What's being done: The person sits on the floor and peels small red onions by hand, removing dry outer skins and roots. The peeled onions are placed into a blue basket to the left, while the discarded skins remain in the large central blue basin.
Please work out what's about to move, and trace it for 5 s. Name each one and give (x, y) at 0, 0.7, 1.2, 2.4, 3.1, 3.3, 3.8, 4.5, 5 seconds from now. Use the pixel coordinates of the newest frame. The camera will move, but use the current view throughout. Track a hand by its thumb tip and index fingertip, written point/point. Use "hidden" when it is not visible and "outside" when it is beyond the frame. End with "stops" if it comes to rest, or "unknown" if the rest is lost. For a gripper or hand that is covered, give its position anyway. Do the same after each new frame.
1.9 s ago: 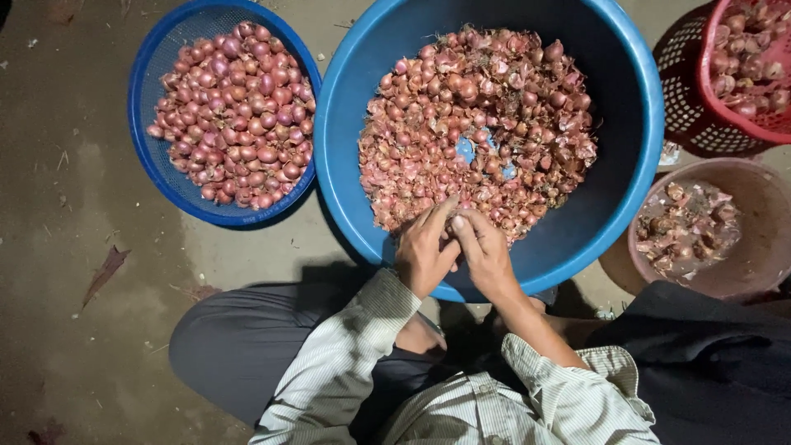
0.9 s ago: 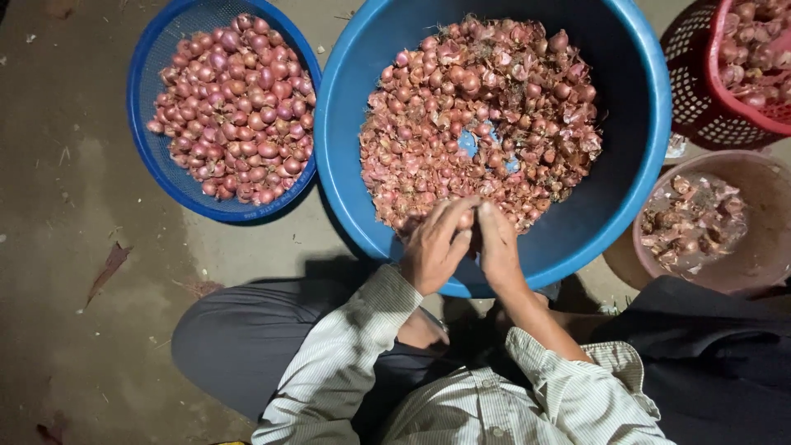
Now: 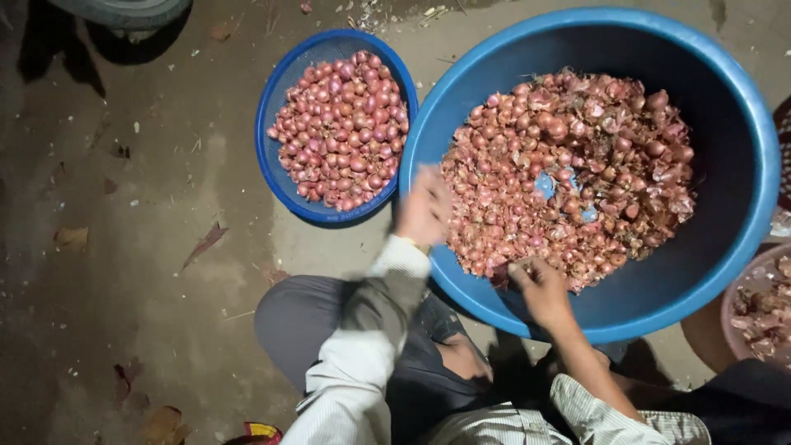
small red onion: hidden hidden hidden (523, 242) (508, 254) (508, 254) (528, 240) (522, 240) (529, 247)
left hand: (426, 163)/(428, 187) (547, 215)/(550, 196) (598, 217)/(602, 203) (515, 235)/(521, 230) (508, 228)/(516, 231) (509, 230)/(516, 230) (532, 247)/(534, 216) (515, 238)/(532, 214) (521, 236)/(539, 235)
right hand: (510, 268)/(513, 270) (485, 288)/(486, 273) (500, 278)/(494, 282) (523, 239)/(514, 243) (510, 253)/(509, 267) (507, 254)/(507, 271) (542, 237)/(534, 260) (556, 239)/(546, 232) (539, 242)/(524, 242)

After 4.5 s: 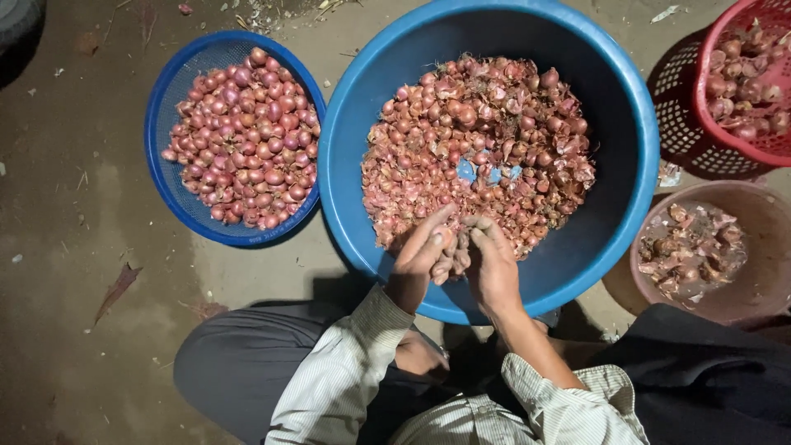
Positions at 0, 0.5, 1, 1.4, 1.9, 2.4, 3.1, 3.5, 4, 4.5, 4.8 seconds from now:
small red onion: (444, 235) (451, 240) (458, 238) (464, 241) (447, 236) (447, 238) (455, 235) (463, 242) (436, 238) (453, 238) (432, 235)
left hand: (436, 234)/(450, 206) (442, 230)/(459, 226) (467, 248)/(469, 220) (464, 250)/(468, 210) (441, 233)/(453, 229) (439, 228)/(455, 226) (458, 239)/(468, 220) (466, 242)/(472, 223) (435, 233)/(453, 218) (456, 239)/(463, 215) (429, 222)/(440, 221)
right hand: (475, 228)/(465, 222) (460, 234)/(447, 235) (478, 221)/(459, 234) (470, 226)/(460, 235) (458, 230)/(438, 229) (460, 232)/(443, 226) (467, 228)/(460, 232) (475, 223)/(469, 243) (469, 225)/(458, 219) (461, 229)/(464, 247) (494, 215)/(488, 243)

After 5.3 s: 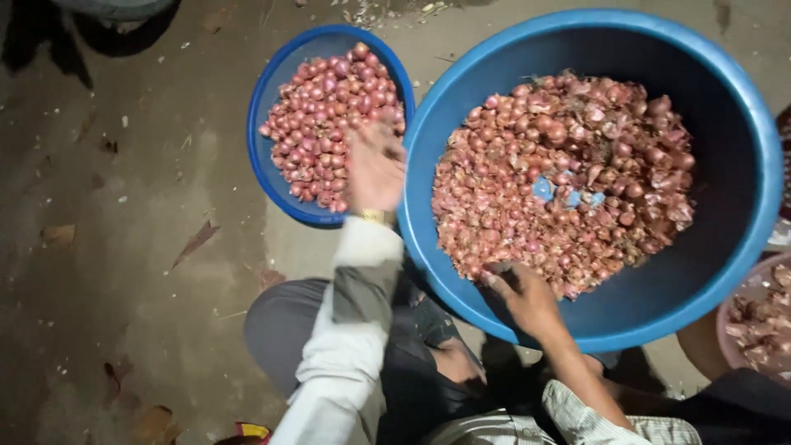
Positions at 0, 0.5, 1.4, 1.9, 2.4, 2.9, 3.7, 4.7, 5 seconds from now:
left hand: (357, 130)/(374, 131) (563, 208)/(563, 180) (521, 187)/(525, 171) (518, 195)/(514, 191) (578, 249)/(594, 233) (586, 216)/(598, 200) (550, 199)/(544, 209) (578, 223)/(567, 225) (568, 243)/(575, 232)
right hand: (487, 281)/(493, 273) (479, 306)/(483, 297) (479, 285)/(480, 271) (480, 281)/(482, 268) (471, 297)/(477, 285) (484, 283)/(483, 276) (468, 288)/(472, 268) (474, 282)/(485, 268) (482, 288)/(477, 283)

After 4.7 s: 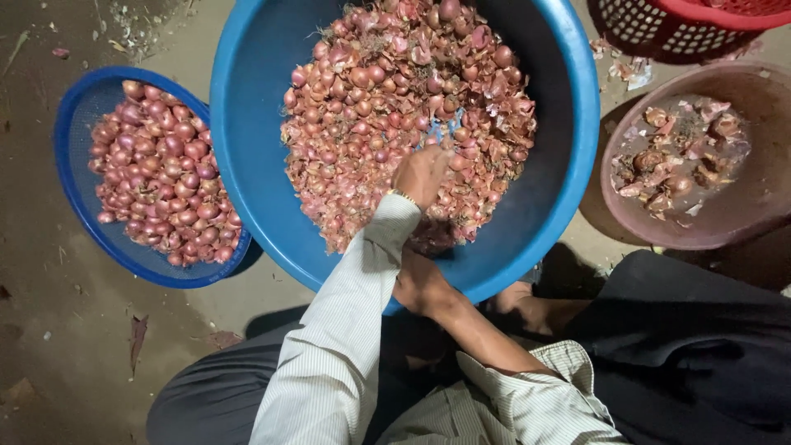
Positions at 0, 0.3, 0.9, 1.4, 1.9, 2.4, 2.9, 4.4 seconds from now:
small red onion: hidden hidden (411, 194) (409, 229) (399, 242) (391, 256) hidden hidden
left hand: (452, 160)/(446, 164) (467, 174)/(469, 158) (401, 179)/(408, 169) (408, 209)/(410, 201) (418, 246)/(399, 236) (376, 231)/(393, 239) (409, 295)/(391, 260) (426, 290)/(420, 266)
right hand: (378, 274)/(389, 249) (386, 278)/(387, 270) (410, 229)/(408, 224) (415, 223)/(405, 231) (415, 221)/(409, 249) (392, 243)/(380, 258) (417, 233)/(421, 247) (399, 151)/(415, 138)

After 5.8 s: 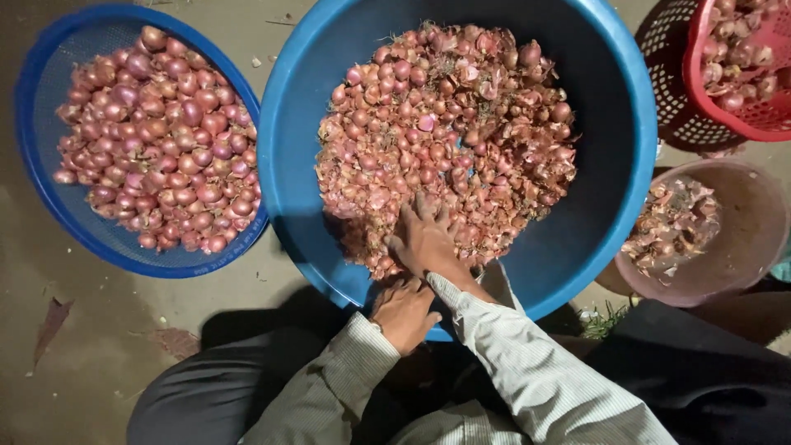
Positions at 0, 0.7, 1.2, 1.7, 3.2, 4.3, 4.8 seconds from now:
small red onion: hidden hidden (430, 211) (429, 274) (415, 266) (419, 264) (428, 277)
left hand: (437, 316)/(428, 295) (437, 317)/(432, 288) (418, 272)/(406, 243) (440, 289)/(431, 265) (409, 250)/(422, 270) (437, 279)/(434, 254) (438, 289)/(440, 269)
right hand: (390, 239)/(404, 208) (462, 164)/(457, 145) (433, 202)/(428, 209) (432, 255)/(429, 281) (445, 273)/(469, 232) outside/(497, 405) (430, 280)/(430, 281)

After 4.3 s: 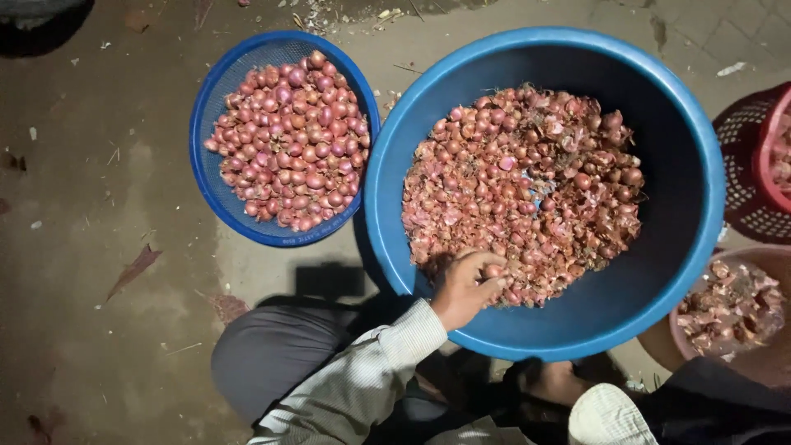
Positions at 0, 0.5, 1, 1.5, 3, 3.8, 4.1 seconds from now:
small red onion: (492, 269) (507, 274) (511, 272) (507, 277) (507, 266) (499, 281) (494, 270)
left hand: (506, 286)/(507, 264) (512, 287)/(520, 267) (516, 289)/(518, 261) (514, 298)/(519, 264) (510, 273)/(521, 254) (500, 261)/(497, 290) (489, 253)/(501, 271)
right hand: (605, 429)/(562, 383) (509, 274)/(506, 279) (526, 263)/(511, 284) (522, 266)/(509, 284) (521, 264)/(511, 295) (504, 274)/(501, 288) (554, 256)/(536, 271)

